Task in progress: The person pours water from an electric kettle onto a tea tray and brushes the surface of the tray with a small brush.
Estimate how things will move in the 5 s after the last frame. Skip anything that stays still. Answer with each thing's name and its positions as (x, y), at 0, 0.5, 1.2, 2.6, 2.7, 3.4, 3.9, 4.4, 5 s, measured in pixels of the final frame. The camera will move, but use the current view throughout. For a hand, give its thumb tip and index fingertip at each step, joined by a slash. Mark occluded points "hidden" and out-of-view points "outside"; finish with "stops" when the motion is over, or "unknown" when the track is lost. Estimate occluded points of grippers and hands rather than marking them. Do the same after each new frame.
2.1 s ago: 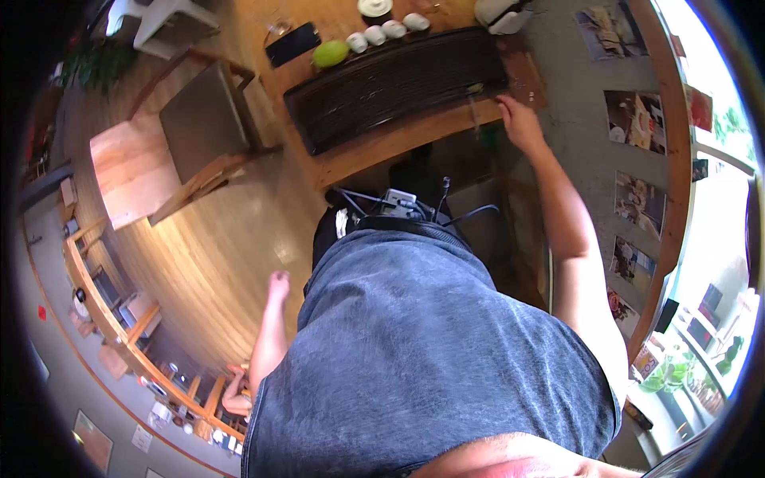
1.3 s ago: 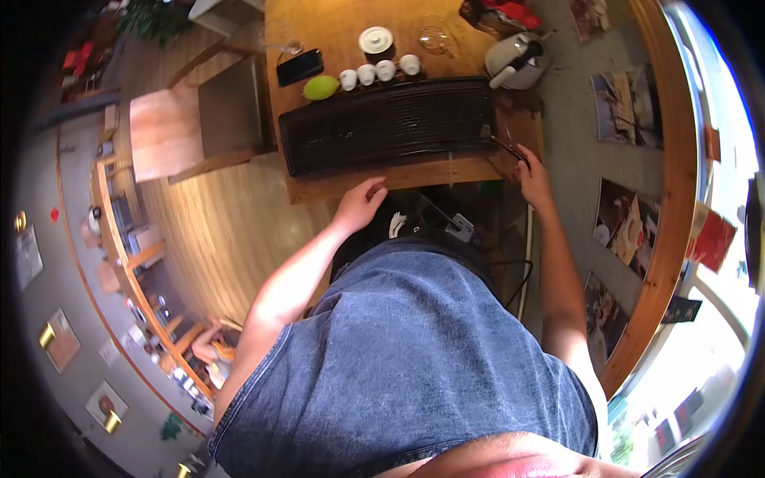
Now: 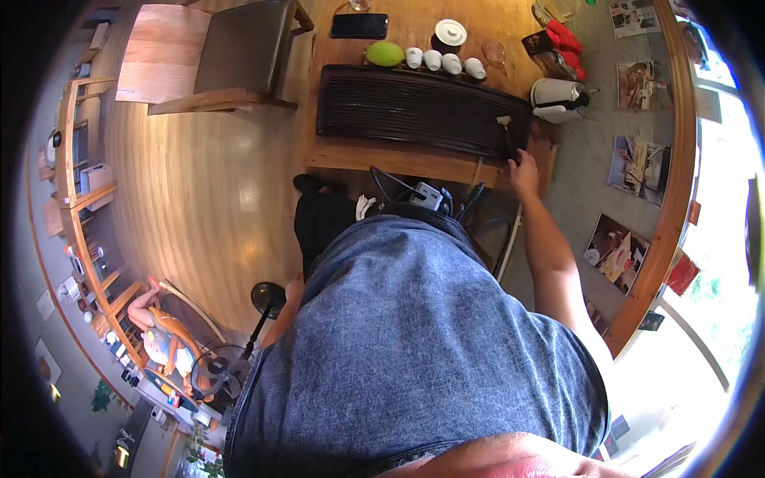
white electric kettle: (557, 99) (557, 99) (557, 99) (557, 99) (563, 100) (566, 92) (548, 83) (406, 107) (372, 123)
small tea brush: (509, 139) (509, 139) (509, 139) (509, 139) (509, 139) (509, 139) (509, 139) (514, 140) (498, 128)
left hand: (300, 270)/(302, 270) (264, 259)/(270, 260) (332, 254)/(330, 253) (561, 126)/(547, 105) (564, 120)/(549, 95) (568, 91)/(563, 96) (548, 72)/(539, 76) (384, 101)/(380, 112) (370, 108)/(353, 120)
right hand: (510, 159)/(519, 149) (493, 205)/(509, 201) (515, 228)/(523, 223) (522, 169)/(530, 164) (517, 168)/(526, 164) (511, 164)/(519, 158) (513, 165)/(519, 159) (528, 164)/(529, 156) (525, 145)/(520, 136)

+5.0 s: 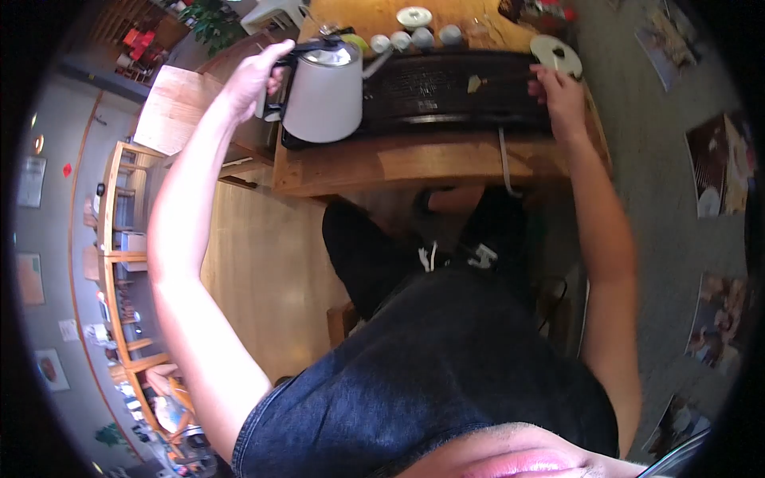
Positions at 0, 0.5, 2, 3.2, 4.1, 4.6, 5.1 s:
white electric kettle: (324, 93) (324, 92) (303, 80) (277, 91) (257, 99) (265, 94) (274, 90)
small tea brush: (504, 81) (486, 79) (535, 46) (475, 61) (356, 80) (493, 66) (468, 56)
left hand: (290, 42)/(279, 68) (298, 40)/(283, 69) (264, 31)/(253, 60) (251, 41)/(237, 73) (216, 62)/(208, 92) unknown
right hand: (541, 70)/(531, 67) (519, 68)/(511, 67) (565, 38)/(556, 38) (492, 52)/(492, 52) (366, 71)/(367, 68) (505, 56)/(505, 53) (485, 51)/(487, 47)

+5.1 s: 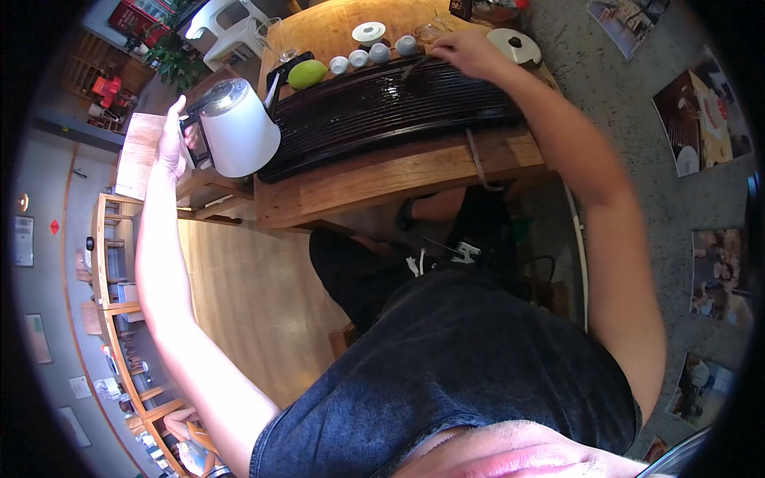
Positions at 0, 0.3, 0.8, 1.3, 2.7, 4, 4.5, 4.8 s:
small tea brush: (420, 61) (422, 66) (317, 91) (412, 61) (420, 52) (413, 51) (367, 62) (346, 79)
right hand: (434, 53)/(437, 49) (431, 58)/(435, 53) (319, 77)/(328, 73) (421, 45)/(424, 42) (427, 38)/(433, 35) (420, 37)/(424, 34) (371, 47)/(375, 45) (355, 64)/(358, 61)

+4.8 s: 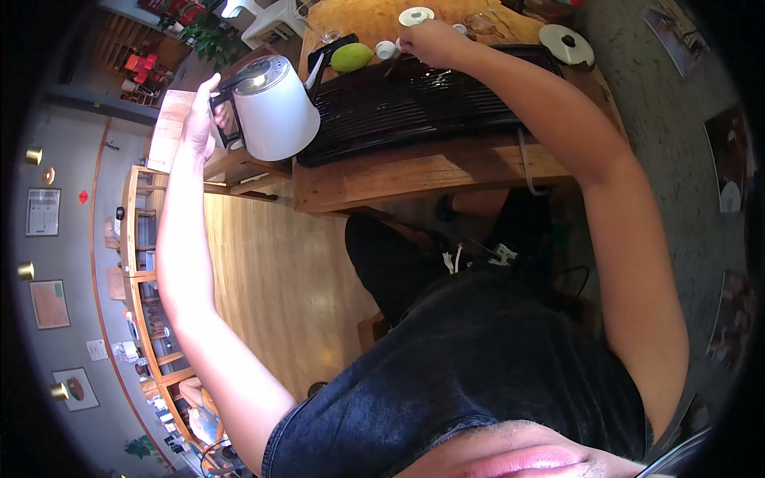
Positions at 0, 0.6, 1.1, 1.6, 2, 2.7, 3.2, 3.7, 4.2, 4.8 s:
white electric kettle: (275, 108) (273, 109) (281, 110) (307, 100) (312, 101) (275, 110) (266, 117) (259, 120) stops
small tea brush: (394, 61) (513, 31) (502, 45) (526, 37) (495, 53) (398, 90) (469, 44) (443, 27) (432, 19) (392, 53)
left hand: (215, 74)/(214, 106) (215, 80)/(216, 100) (226, 68)/(225, 96) (261, 48)/(249, 81) (268, 52)/(258, 83) (211, 80)/(217, 106) (222, 83)/(218, 105) (220, 90)/(217, 112) (224, 93)/(217, 117) (217, 93)/(214, 116)
right hand: (405, 46)/(407, 43) (522, 25)/(527, 25) (517, 30)/(518, 29) (546, 30)/(549, 28) (519, 42)/(523, 39) (412, 79)/(416, 76) (479, 30)/(484, 32) (459, 14)/(468, 15) (446, 4)/(456, 5) (396, 41)/(401, 40)

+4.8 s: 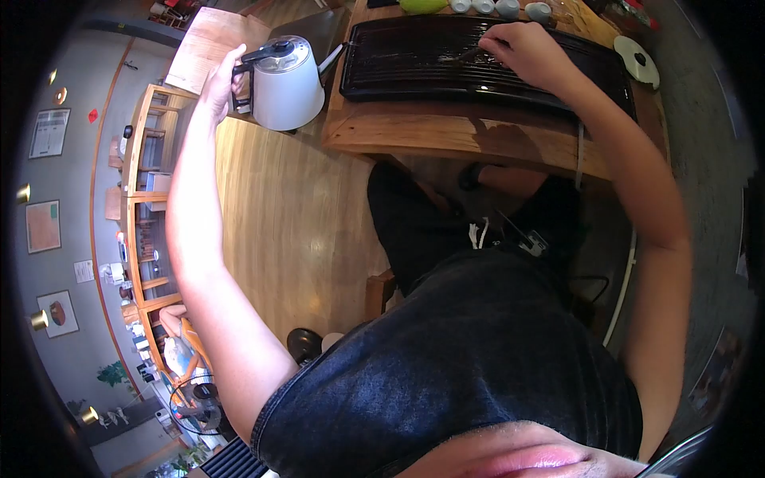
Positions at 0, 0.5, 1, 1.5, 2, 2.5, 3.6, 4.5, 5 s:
white electric kettle: (286, 84) (282, 86) (280, 90) (278, 91) (279, 88) (279, 87) (326, 53) (425, 29) (453, 15)
small tea brush: (472, 53) (377, 60) (379, 51) (377, 43) (360, 53) (425, 55) (604, 82) (639, 112) (646, 118)
left hand: (242, 46)/(234, 73) (241, 50)/(236, 76) (244, 49)/(237, 76) (246, 48)/(240, 76) (239, 50)/(235, 77) (244, 50)/(237, 76) (289, 2)/(282, 20) outside outside
right hand: (483, 41)/(487, 40) (390, 49)/(394, 48) (395, 36)/(408, 44) (393, 24)/(403, 33) (374, 40)/(381, 47) (448, 40)/(458, 45) (633, 93)/(625, 89) (664, 129)/(658, 120) (667, 133)/(660, 126)

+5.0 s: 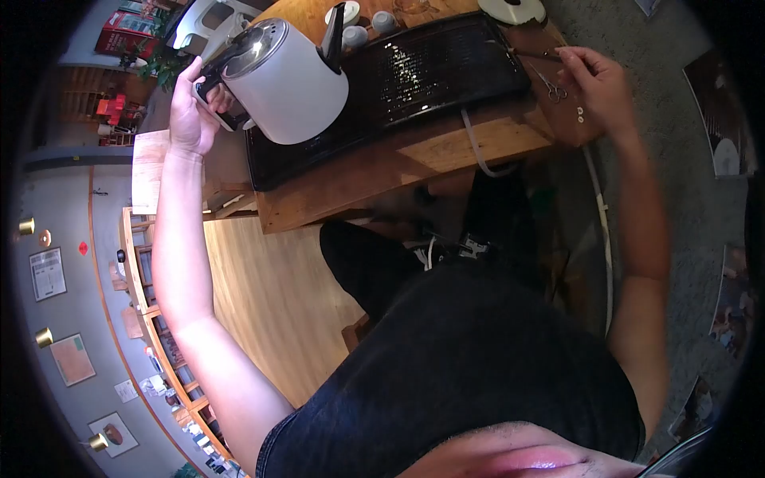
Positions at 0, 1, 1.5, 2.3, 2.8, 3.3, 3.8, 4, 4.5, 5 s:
white electric kettle: (285, 84) outside outside outside outside outside outside outside stops
small tea brush: (534, 54) (520, 59) (522, 65) (544, 75) (543, 74) (547, 74) (552, 73) (547, 72) (493, 73) (277, 144)
left hand: (198, 58)/(220, 68) outside outside outside outside outside outside outside (388, 230)/(389, 224) (340, 225)/(330, 219)
right hand: (565, 54)/(556, 52) (554, 64)/(545, 61) (561, 73)/(551, 68) (581, 86)/(571, 79) (580, 83)/(570, 77) (584, 83)/(574, 79) (590, 84)/(580, 79) (586, 82)/(576, 77) (530, 68)/(523, 61) (282, 127)/(290, 119)

